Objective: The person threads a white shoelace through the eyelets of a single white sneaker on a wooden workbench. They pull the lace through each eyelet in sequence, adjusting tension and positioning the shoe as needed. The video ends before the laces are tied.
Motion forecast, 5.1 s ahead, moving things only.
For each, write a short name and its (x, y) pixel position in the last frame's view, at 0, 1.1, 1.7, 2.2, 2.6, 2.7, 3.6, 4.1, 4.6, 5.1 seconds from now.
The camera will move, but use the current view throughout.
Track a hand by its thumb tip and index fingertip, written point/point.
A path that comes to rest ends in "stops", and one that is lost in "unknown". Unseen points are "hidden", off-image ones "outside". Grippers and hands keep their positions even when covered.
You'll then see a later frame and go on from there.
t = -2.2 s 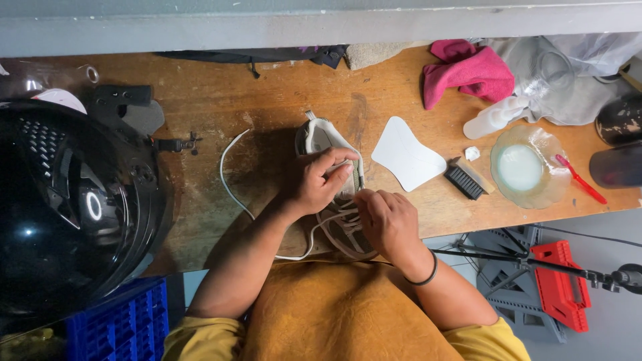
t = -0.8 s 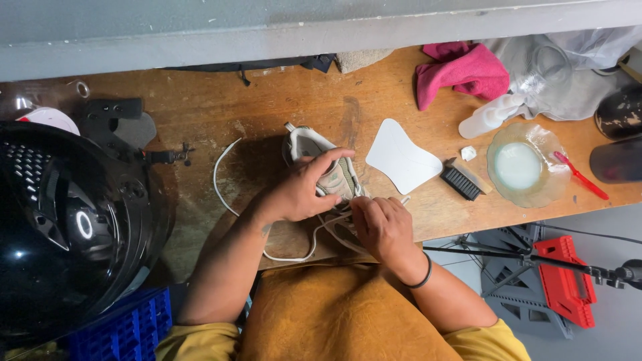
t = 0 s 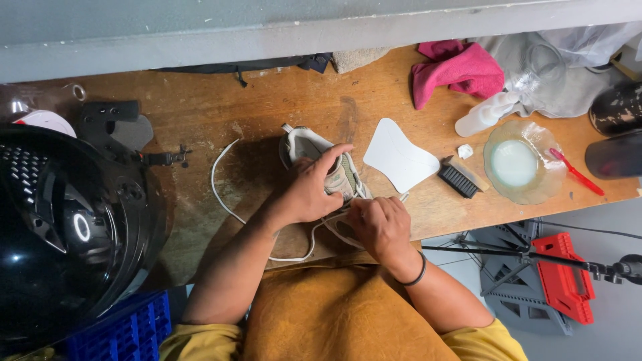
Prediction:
white sneaker: (341, 189) (334, 192) (331, 193) (328, 193) (329, 193) (331, 197) (320, 199) (323, 193) stops
white shoelace: (335, 218) (339, 213) (327, 218) (325, 220) (357, 208) (329, 207) (283, 214) (331, 210) (331, 208) (321, 204)
left hand: (338, 197)/(351, 147) (343, 182)/(353, 147) (339, 176)/(354, 141) (341, 174)/(363, 136) (353, 216)/(350, 216) (296, 226)/(304, 230) (86, 226)/(68, 207) (322, 202)/(321, 206) (318, 198)/(317, 203) (301, 193)/(303, 182)
right hand: (357, 202)/(359, 206) (347, 198)/(354, 194) (337, 190)/(338, 187) (332, 198)/(335, 192) (387, 178)/(390, 178) (370, 176)/(368, 167) (338, 185)/(332, 172) (337, 180)/(332, 167) (335, 178)/(330, 165) (336, 180)/(333, 172)

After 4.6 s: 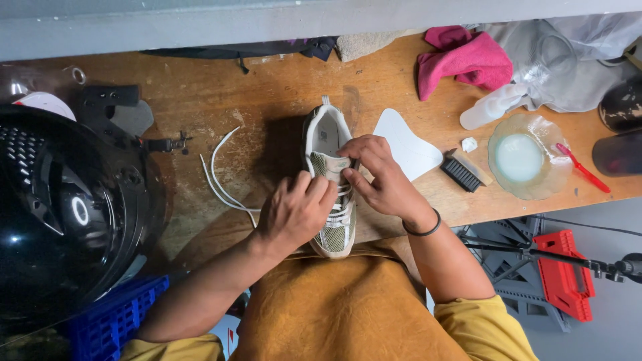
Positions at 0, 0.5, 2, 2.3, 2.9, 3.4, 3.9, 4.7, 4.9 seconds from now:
white sneaker: (332, 178) (330, 183) (321, 191) (348, 200) (324, 202) (321, 196) (321, 191) stops
white shoelace: (338, 201) (328, 196) (312, 190) (333, 207) (316, 208) (317, 209) (314, 206) (320, 206) (322, 206)
left hand: (325, 190)/(323, 194) (308, 184)/(310, 173) (226, 145)/(227, 133) (123, 163)/(107, 141) (280, 186)/(286, 181) (301, 188)/(304, 181) (302, 187)/(304, 183) (296, 188)/(299, 187) (298, 191)/(300, 189)
right hand: (343, 170)/(338, 156) (344, 172)/(341, 163) (335, 175)/(335, 172) (354, 179)/(351, 180) (340, 171)/(340, 175) (334, 179)/(336, 176) (325, 196)/(333, 192) (336, 188)/(335, 184) (347, 186)/(337, 184)

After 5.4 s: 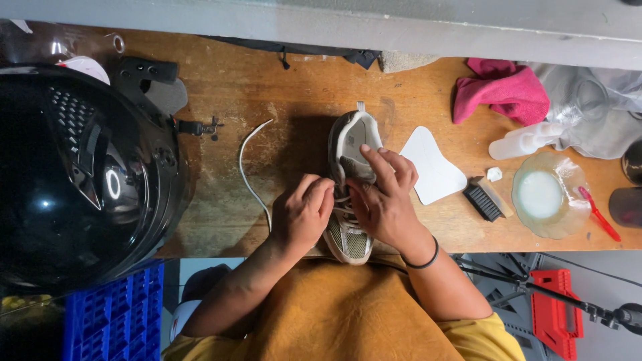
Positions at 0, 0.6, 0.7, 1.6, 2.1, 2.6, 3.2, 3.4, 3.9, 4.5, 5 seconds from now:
white sneaker: (351, 187) (352, 185) (351, 184) (350, 186) (350, 193) (350, 193) (358, 190) (357, 193) (355, 203) stops
white shoelace: (342, 204) (340, 205) (341, 204) (341, 209) (343, 211) (339, 213) (375, 188) (371, 192) (366, 197) (356, 218) (360, 216)
left hand: (329, 187)/(332, 187) (331, 189)/(331, 189) (332, 191)/(332, 191) (343, 189)/(336, 181) (329, 196)/(326, 192) (340, 195)/(336, 190) (361, 207)/(351, 205) (356, 205)/(349, 209) (346, 208)/(341, 215) (349, 216)/(351, 208) (358, 219)/(360, 189)
right hand: (355, 188)/(351, 183) (350, 189)/(347, 185) (351, 190)/(346, 185) (347, 187)/(346, 181) (412, 168)/(414, 173) (345, 188)/(348, 188) (460, 181)/(454, 177) (456, 176)/(451, 171) (560, 191)/(553, 189) (370, 199)/(367, 194) (380, 194)/(382, 199)

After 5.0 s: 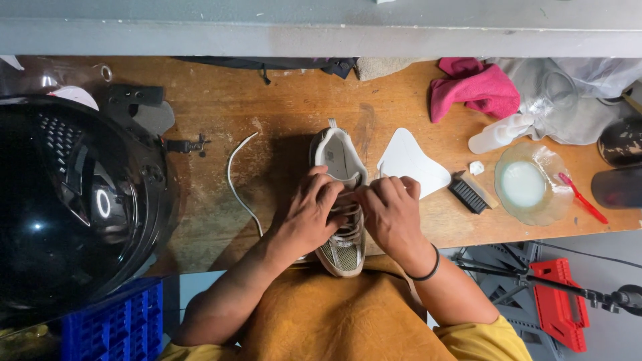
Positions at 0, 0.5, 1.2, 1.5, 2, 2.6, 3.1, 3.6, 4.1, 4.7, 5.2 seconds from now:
white shoelace: (346, 216) (346, 213) (342, 219) (342, 219) (334, 230) (350, 216) (344, 216) (345, 221) (236, 208) (326, 217) (337, 231)
left hand: (345, 220)/(343, 190) (350, 187)/(354, 169) (349, 179)/(368, 153) (348, 180)/(366, 156) (353, 179)/(368, 163) (352, 180)/(367, 161) (352, 184)/(371, 169) (341, 189)/(372, 171) (377, 240)/(396, 224) (162, 265)/(155, 245) (324, 210)/(332, 204)
right hand: (362, 193)/(365, 197) (361, 206)/(367, 205) (364, 187)/(369, 187) (355, 187)/(363, 188) (343, 212)/(345, 211) (402, 160)/(402, 155) (439, 219)/(440, 204) (553, 269)/(583, 282) (401, 242)/(396, 243) (353, 201)/(365, 182) (350, 203)/(367, 183)

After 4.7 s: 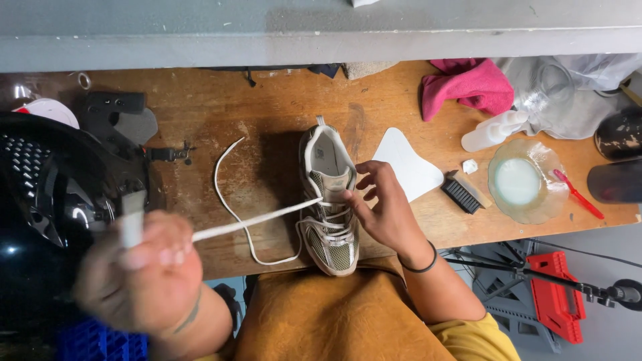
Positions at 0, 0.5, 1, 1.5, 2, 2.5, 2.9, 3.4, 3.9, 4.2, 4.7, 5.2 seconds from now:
white shoelace: (321, 205) (332, 218) (343, 232) (346, 228) (340, 222) (342, 219) (341, 207) (346, 209) (344, 210) (343, 216) stops
left hand: (152, 256)/(145, 235) (319, 197)/(325, 191) (357, 180)/(349, 190) (357, 177)/(353, 179) (360, 178)/(353, 178) (350, 173)/(349, 178) (353, 175)/(349, 166) (338, 166)/(341, 168) (340, 173)/(335, 181) (356, 182)/(348, 177) (361, 180)/(353, 182) (371, 173)/(347, 180)
right hand: (348, 189)/(361, 169) (346, 191)/(363, 170) (359, 189)/(363, 176) (361, 188)/(363, 175) (365, 179)/(363, 170) (359, 179)/(358, 171) (384, 171)/(380, 174) (554, 155)/(543, 162) (575, 158)/(570, 170) (382, 189)/(386, 167) (382, 172)/(378, 178) (384, 168)/(374, 180)

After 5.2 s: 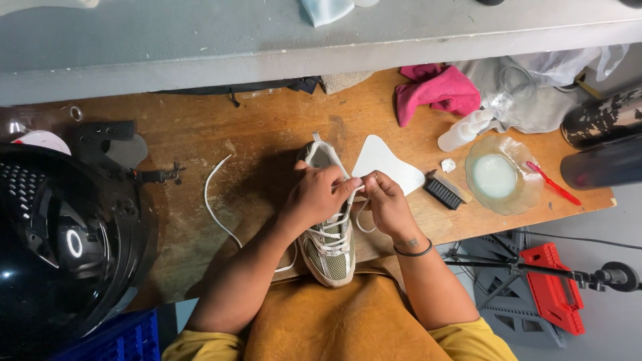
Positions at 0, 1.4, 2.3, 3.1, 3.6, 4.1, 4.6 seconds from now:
white sneaker: (327, 215) (325, 202) (326, 203) (325, 195) (309, 184) (299, 166) (306, 165)
white shoelace: (333, 227) (334, 218) (320, 228) (306, 254) (309, 240) (285, 237) (314, 212)
left hand: (356, 182)/(334, 191) (338, 176)/(341, 167) (278, 235)/(271, 241) (170, 355)/outside unknown
right hand: (370, 178)/(361, 189) (324, 268)/(337, 227) (335, 252)/(347, 219) (316, 256)/(309, 242) (315, 242)/(304, 231) (289, 229)/(286, 225) (318, 238)/(309, 213)

